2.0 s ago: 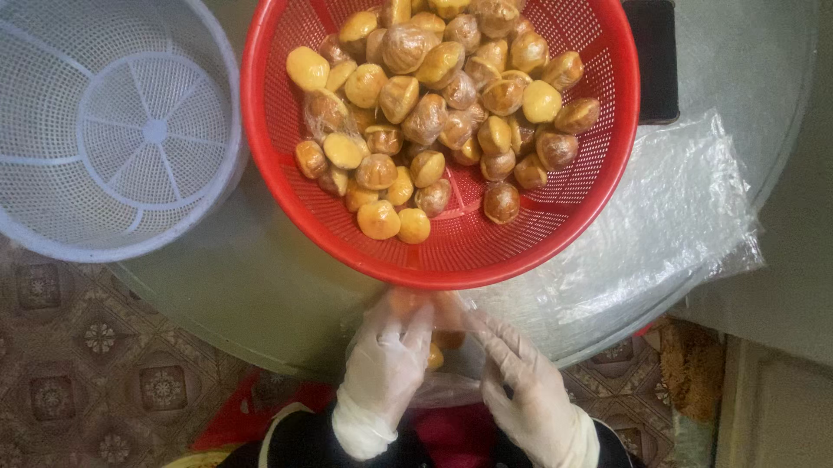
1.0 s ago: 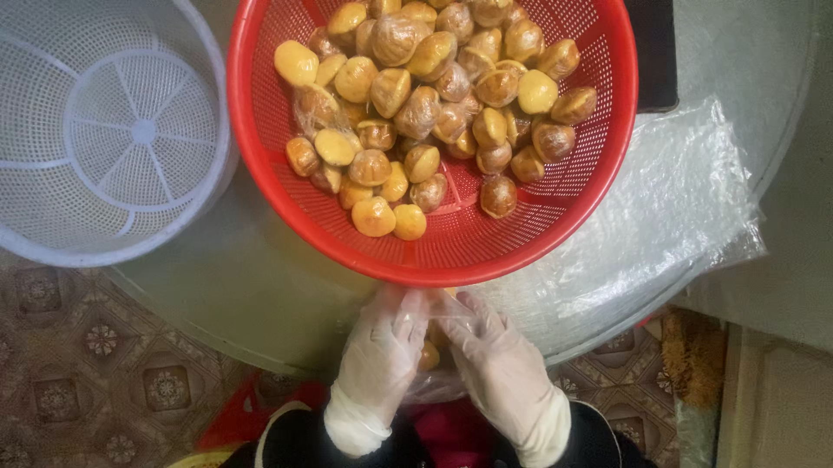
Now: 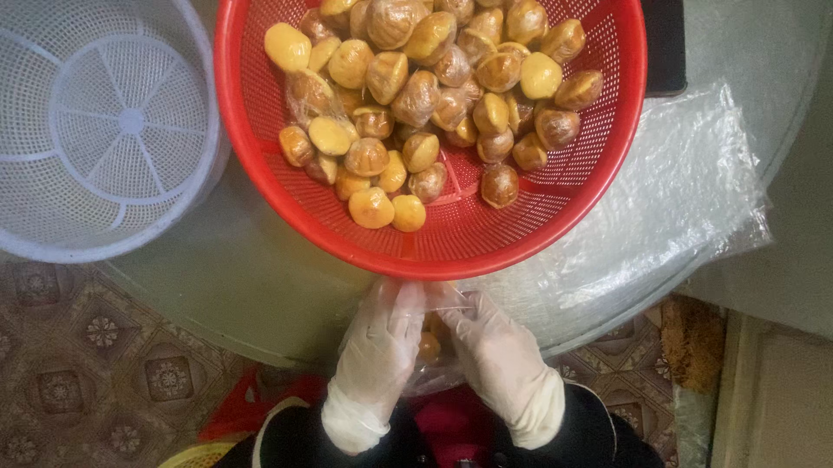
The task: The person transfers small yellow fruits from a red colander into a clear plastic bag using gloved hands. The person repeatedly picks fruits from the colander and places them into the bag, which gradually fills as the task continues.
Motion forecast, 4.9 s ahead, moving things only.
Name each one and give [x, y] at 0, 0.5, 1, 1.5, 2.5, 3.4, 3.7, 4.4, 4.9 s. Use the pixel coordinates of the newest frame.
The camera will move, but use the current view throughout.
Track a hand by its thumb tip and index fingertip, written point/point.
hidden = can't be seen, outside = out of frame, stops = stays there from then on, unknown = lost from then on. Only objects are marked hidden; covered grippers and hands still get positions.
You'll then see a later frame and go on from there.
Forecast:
clear plastic bag: [427, 338] [416, 336] [405, 340] [405, 343] [423, 340] stops
left hand: [419, 312]/[416, 269] [369, 389]/[396, 345] [361, 219]/[372, 219] [372, 197]/[376, 194] [430, 315]/[430, 288] [424, 282]/[436, 272] [435, 307]/[426, 265] [428, 281]/[440, 287] [437, 296]/[455, 307]
right hand: [451, 330]/[443, 310] [453, 327]/[439, 302] [465, 349]/[443, 304] [461, 318]/[449, 320] [465, 348]/[439, 297] [453, 331]/[440, 309] [454, 325]/[442, 316] [454, 344]/[425, 321] [459, 333]/[455, 313]

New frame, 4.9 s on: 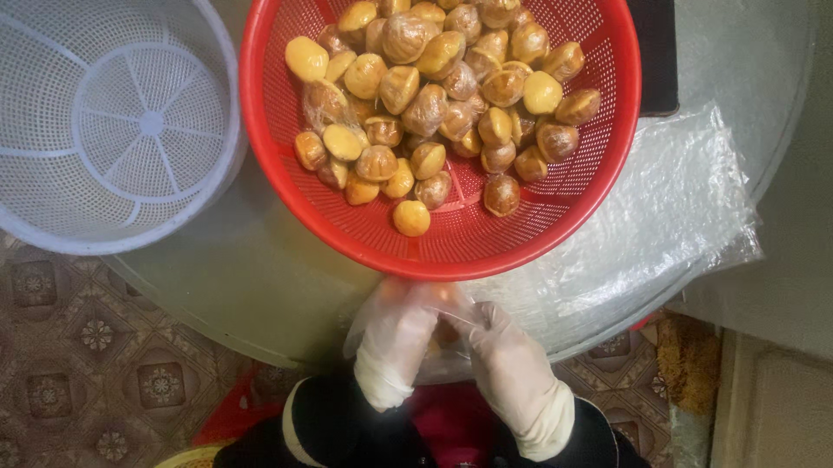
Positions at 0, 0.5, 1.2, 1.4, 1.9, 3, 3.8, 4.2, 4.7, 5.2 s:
clear plastic bag: [432, 334] [427, 332] [427, 330] [420, 324] [420, 327] [422, 331] [405, 329] [398, 325] stops
brown-skinned yellow fruit: [501, 195] [501, 195] [501, 195] [501, 195] [501, 195] [501, 187] [426, 342] [409, 324] [409, 334] [408, 332]
left hand: [444, 292]/[462, 305] [416, 315]/[411, 294] [413, 318]/[410, 292] [409, 342]/[410, 316] [405, 341]/[403, 319] [398, 428]/[424, 399] [402, 390]/[410, 365] [404, 388]/[408, 363] [397, 383]/[407, 356] [396, 386]/[406, 357]
right hand: [463, 332]/[460, 313] [462, 335]/[448, 312] [467, 344]/[441, 308] [469, 341]/[435, 302] [469, 341]/[435, 305] [495, 190]/[499, 191] [421, 365]/[404, 331] [422, 334]/[413, 319] [419, 346]/[416, 323] [417, 326]/[419, 315]

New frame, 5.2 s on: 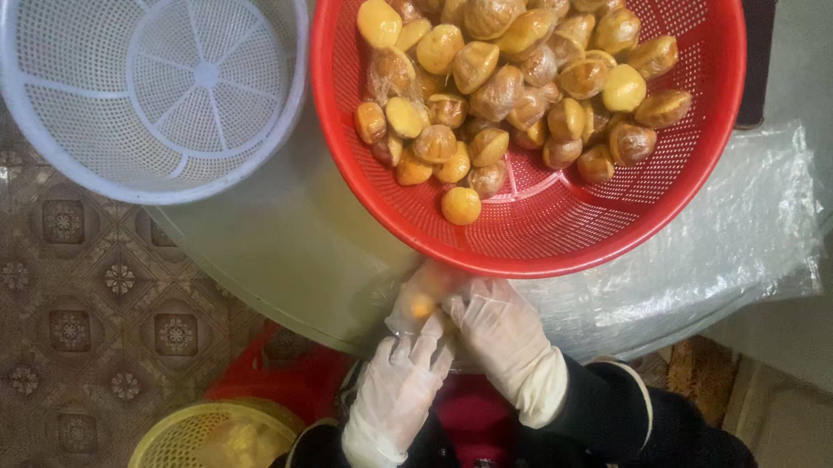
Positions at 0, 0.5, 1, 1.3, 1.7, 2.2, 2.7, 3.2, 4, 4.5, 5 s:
clear plastic bag: [433, 309] [445, 311] [446, 313] [446, 308] [447, 306] [449, 309] [450, 314] [452, 313] [441, 322] [447, 314] [456, 316]
left hand: [427, 373]/[440, 345] [422, 372]/[435, 336] [428, 369]/[436, 346] [423, 368]/[432, 335] [428, 370]/[435, 338] [431, 352]/[440, 325] [429, 339]/[433, 313] [434, 345]/[438, 293] [429, 393]/[446, 372] [445, 369]/[453, 336] [446, 336]/[455, 315]
right hand: [457, 316]/[459, 304] [472, 319]/[466, 305] [463, 331]/[454, 308] [469, 339]/[454, 311] [460, 335]/[448, 300] [463, 330]/[451, 293] [467, 324]/[458, 291] [463, 336]/[455, 293] [468, 338]/[456, 310] [467, 338]/[463, 318] [498, 363]/[480, 342]

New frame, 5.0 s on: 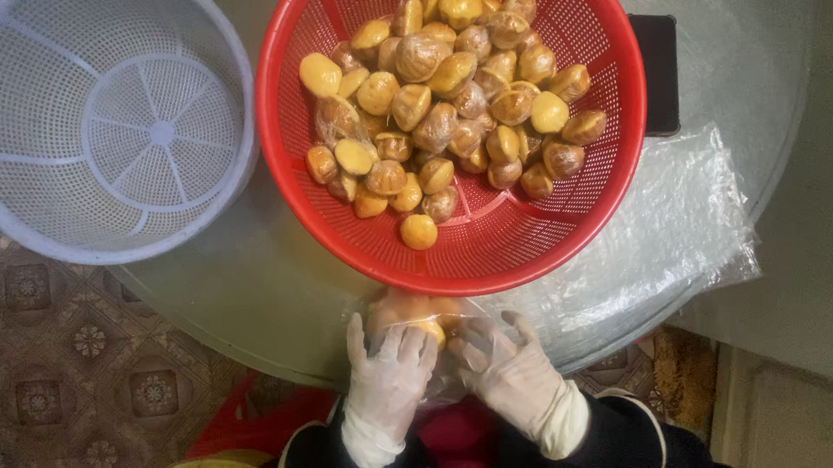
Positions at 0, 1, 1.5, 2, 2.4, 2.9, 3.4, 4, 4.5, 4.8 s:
left hand: [422, 358]/[428, 337] [423, 355]/[436, 319] [422, 358]/[439, 321] [421, 357]/[439, 316] stops
right hand: [474, 379]/[454, 361] [485, 342]/[458, 300] [481, 378]/[463, 351] [480, 387]/[456, 367] [481, 391]/[466, 379] [480, 386]/[463, 377] [480, 386]/[467, 380] stops

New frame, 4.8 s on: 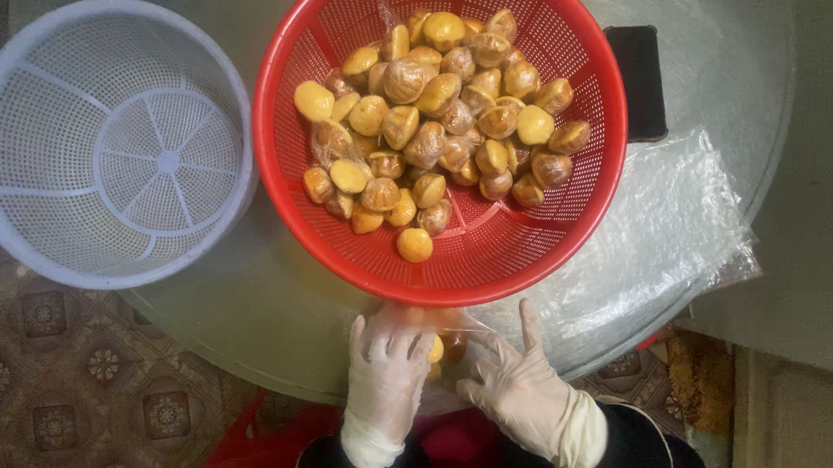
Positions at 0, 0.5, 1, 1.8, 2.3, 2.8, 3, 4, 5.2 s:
clear plastic bag: [439, 351] [438, 351] [439, 353] [440, 352] [439, 350] [430, 354] [432, 355] [416, 357] [408, 358]
oval brown and yellow fruit: [569, 138] [569, 138] [569, 138] [569, 138] [569, 138] [570, 134] [564, 139] [427, 379] [406, 369]
left hand: [427, 365]/[432, 323] [426, 362]/[431, 324] [428, 362]/[431, 326] [426, 364]/[431, 328] [427, 374]/[430, 335] [428, 433]/[430, 410] [415, 417]/[423, 388] [397, 423]/[405, 394] [401, 419]/[407, 388]
right hand: [479, 398]/[468, 390] [478, 398]/[464, 389] [479, 398]/[467, 389] [479, 397]/[467, 386] [485, 414]/[464, 384] [558, 145]/[581, 133] [549, 142]/[581, 124] [442, 398]/[406, 359] [432, 370]/[413, 353]

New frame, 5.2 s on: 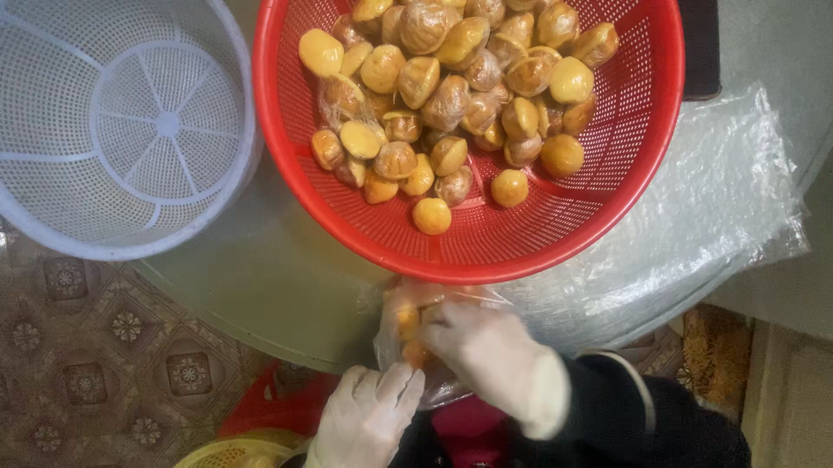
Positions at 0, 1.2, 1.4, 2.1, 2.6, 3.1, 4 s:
clear plastic bag: [419, 338] [451, 341] [452, 340] [453, 338] [453, 339] [438, 342] [433, 343]
left hand: [411, 399]/[417, 369] [460, 330]/[469, 304] [460, 329]/[467, 304] [458, 334]/[470, 315] [460, 337]/[471, 313] [422, 306]/[434, 289] [400, 184]/[403, 164]
right hand: [444, 352]/[425, 334] [503, 370]/[502, 366] [502, 372]/[500, 364] [502, 376]/[501, 370] [500, 379]/[501, 373] [498, 378]/[494, 371] [487, 373]/[496, 366]

